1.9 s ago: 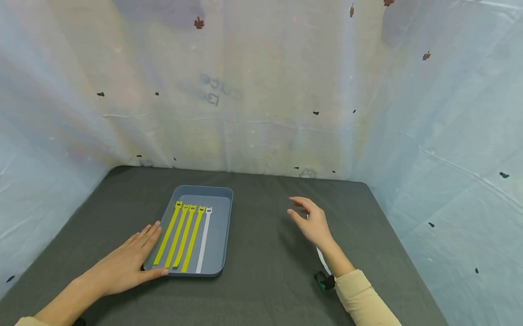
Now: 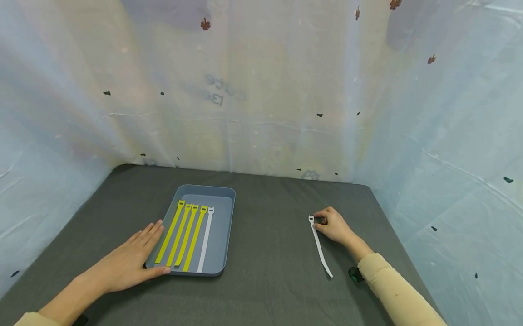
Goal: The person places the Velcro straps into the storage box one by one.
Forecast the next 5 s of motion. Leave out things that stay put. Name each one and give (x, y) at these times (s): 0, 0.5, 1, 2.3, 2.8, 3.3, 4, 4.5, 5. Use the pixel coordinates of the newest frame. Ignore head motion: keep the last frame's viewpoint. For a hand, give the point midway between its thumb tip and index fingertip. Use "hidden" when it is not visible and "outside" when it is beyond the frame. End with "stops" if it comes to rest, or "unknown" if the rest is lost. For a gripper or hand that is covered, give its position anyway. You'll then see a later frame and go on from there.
white Velcro strap: (319, 246) (320, 248) (319, 248) (307, 239) (293, 231) (275, 225) (249, 223) (229, 224) (220, 230)
right hand: (311, 222) (311, 223) (311, 224) (301, 210) (289, 202) (274, 196) (249, 193) (229, 194) (217, 202)

